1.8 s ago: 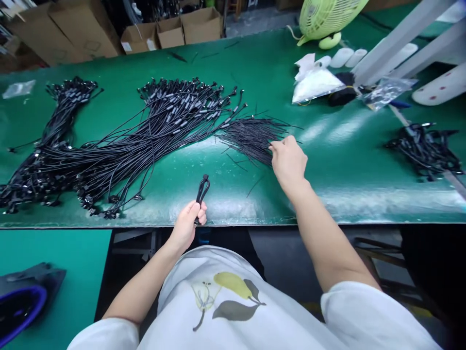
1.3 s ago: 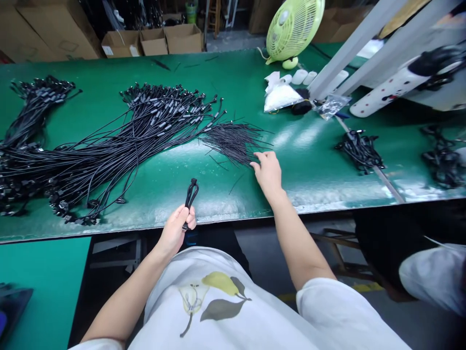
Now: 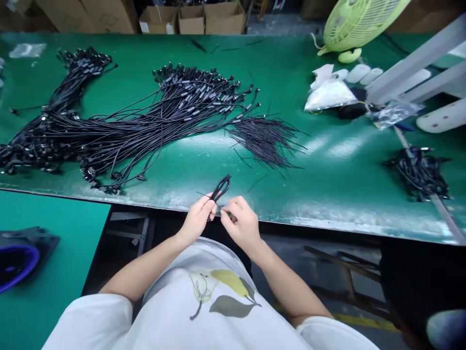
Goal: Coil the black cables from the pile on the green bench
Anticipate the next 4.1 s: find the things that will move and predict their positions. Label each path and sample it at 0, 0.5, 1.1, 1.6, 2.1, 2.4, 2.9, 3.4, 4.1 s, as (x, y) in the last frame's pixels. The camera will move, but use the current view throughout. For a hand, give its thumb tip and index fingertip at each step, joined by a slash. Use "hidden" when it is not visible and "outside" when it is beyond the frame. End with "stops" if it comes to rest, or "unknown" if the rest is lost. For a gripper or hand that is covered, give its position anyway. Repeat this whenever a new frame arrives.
black cable: (219, 191) (205, 219) (217, 187) (213, 186) (209, 200) (214, 190) (252, 178) hidden hidden
left hand: (215, 200)/(222, 195) (216, 204)/(212, 215) (211, 205)/(214, 186) (209, 195)/(222, 203) (202, 191)/(209, 184) (220, 205)/(214, 182) (225, 213)/(226, 194) (161, 180)/(159, 169) (152, 193)/(157, 176)
right hand: (224, 209)/(223, 215) (217, 212)/(206, 210) (217, 196)/(217, 203) (216, 188)/(219, 196) (209, 198)/(208, 204) (218, 191)/(212, 197) (253, 182)/(244, 183) (382, 162)/(376, 154) (181, 159)/(171, 143)

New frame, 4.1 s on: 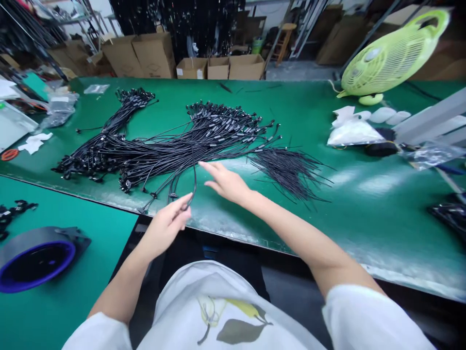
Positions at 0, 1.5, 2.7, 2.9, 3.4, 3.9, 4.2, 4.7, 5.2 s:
black cable: (195, 182) (194, 179) (223, 209) (227, 211) (231, 225) (226, 235) (244, 271) (242, 231) (236, 212)
left hand: (185, 210)/(190, 195) (152, 190)/(164, 186) (217, 218)/(220, 227) (219, 215)/(221, 231) (231, 235)/(231, 240) (227, 226)/(221, 242) (231, 264)/(223, 264) (235, 232)/(229, 242) (239, 218)/(238, 223)
right hand: (209, 181)/(202, 166) (261, 196)/(252, 190) (234, 211)/(232, 215) (240, 201)/(236, 214) (244, 200)/(231, 209) (226, 241)/(229, 234) (232, 269)/(238, 274) (265, 214)/(260, 216) (308, 189)/(303, 190)

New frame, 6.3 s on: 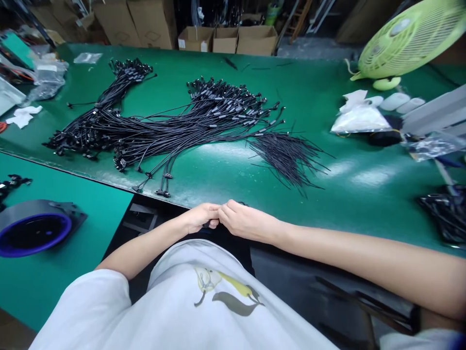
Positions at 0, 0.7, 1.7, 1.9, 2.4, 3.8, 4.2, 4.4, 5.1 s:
black cable: (217, 220) (226, 185) (233, 188) (239, 190) (247, 201) hidden hidden hidden hidden
small bunch of black cables: hidden hidden hidden hidden hidden hidden (180, 105) (176, 105) (174, 84)
left hand: (229, 216)/(221, 219) (221, 184)/(227, 190) (230, 196)/(233, 189) (233, 195)/(237, 196) (248, 212)/(248, 211) (163, 142)/(163, 133) (169, 108)/(171, 110) (169, 113)/(171, 114) (129, 97)/(130, 99)
right hand: (228, 218)/(231, 218) (231, 182)/(230, 194) (235, 196)/(239, 215) (248, 193)/(245, 186) (251, 188)/(249, 188) (310, 180)/(296, 173) (251, 193)/(246, 193) (241, 183)/(236, 185) (227, 63)/(226, 71)

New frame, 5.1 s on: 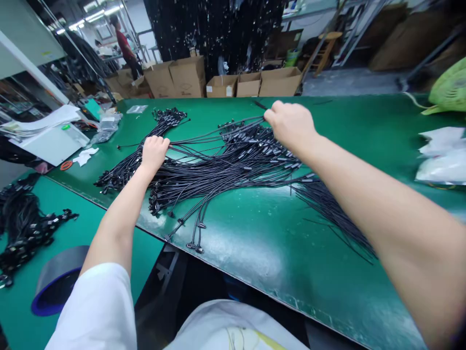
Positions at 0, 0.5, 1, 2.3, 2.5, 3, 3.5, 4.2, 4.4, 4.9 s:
black cable: hidden hidden hidden (279, 238) (326, 253) (273, 223) (285, 229) (339, 298) (320, 283) (313, 282)
small bunch of black cables: (213, 136) (221, 177) hidden hidden hidden hidden hidden hidden hidden hidden
left hand: (170, 147)/(170, 147) (180, 190)/(181, 181) (196, 182)/(198, 179) (263, 187)/(262, 190) (319, 255)/(312, 260) (249, 223)/(257, 228) (251, 220)/(267, 222) (340, 322)/(326, 316) (327, 298)/(312, 304) (300, 281)/(306, 307)
right hand: (272, 118)/(269, 123) (275, 171)/(274, 176) (295, 140)/(291, 137) (345, 265)/(342, 266) (327, 274)/(327, 275) (422, 280)/(394, 267) (399, 288)/(385, 286) (363, 315)/(351, 300) (332, 278)/(321, 278) (371, 285)/(338, 294)

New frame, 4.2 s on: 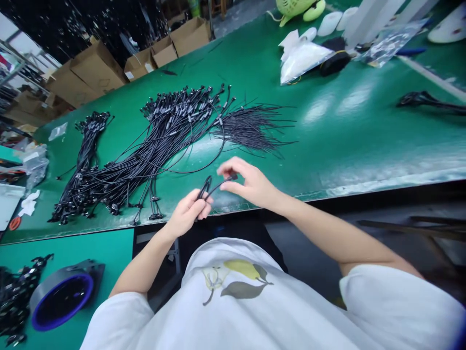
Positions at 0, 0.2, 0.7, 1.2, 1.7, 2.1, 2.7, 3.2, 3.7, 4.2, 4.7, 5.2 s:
black cable: (210, 188) (207, 187) (201, 188) (206, 186) (203, 183) (204, 198) (184, 186) (182, 179) (205, 197) (206, 192) (219, 205) (223, 221)
left hand: (206, 199)/(211, 202) (202, 192)/(208, 201) (195, 192)/(207, 205) (203, 192)/(212, 197) (186, 189)/(193, 197) (183, 201)/(197, 204) (154, 202)/(164, 195) (150, 188)/(155, 181) (201, 205)/(210, 206) (199, 199)/(210, 209) (216, 207)/(219, 220) (222, 216)/(225, 228)
right hand: (218, 189)/(221, 185) (213, 180)/(215, 184) (219, 170)/(219, 187) (217, 166)/(206, 171) (214, 196)/(214, 192) (236, 188)/(230, 187) (259, 174)/(255, 168) (255, 185)/(253, 182) (221, 220)/(231, 221) (211, 177)/(215, 188) (221, 166)/(218, 175) (224, 228)/(231, 218)

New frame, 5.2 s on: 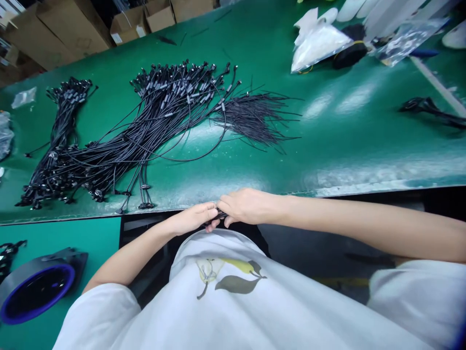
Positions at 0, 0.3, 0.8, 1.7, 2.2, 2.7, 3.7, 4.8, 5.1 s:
black cable: (220, 215) (213, 226) (215, 227) (219, 241) (227, 223) (220, 231) (226, 223) (210, 182) (204, 178)
black twist tie: hidden hidden hidden hidden hidden hidden hidden (222, 178) (222, 158)
left hand: (221, 211)/(221, 222) (217, 217)/(224, 229) (221, 224)/(227, 233) (223, 240)/(230, 250) (227, 228)/(229, 231) (229, 220)/(230, 229) (223, 221)/(222, 230) (208, 188)/(213, 185) (203, 184)/(207, 178)
right hand: (220, 222)/(227, 212) (221, 223)/(230, 216) (224, 221)/(224, 216) (236, 236)/(228, 237) (233, 226)/(235, 223) (234, 217)/(235, 219) (228, 224)/(234, 221) (230, 174)/(229, 176) (228, 162)/(226, 165)

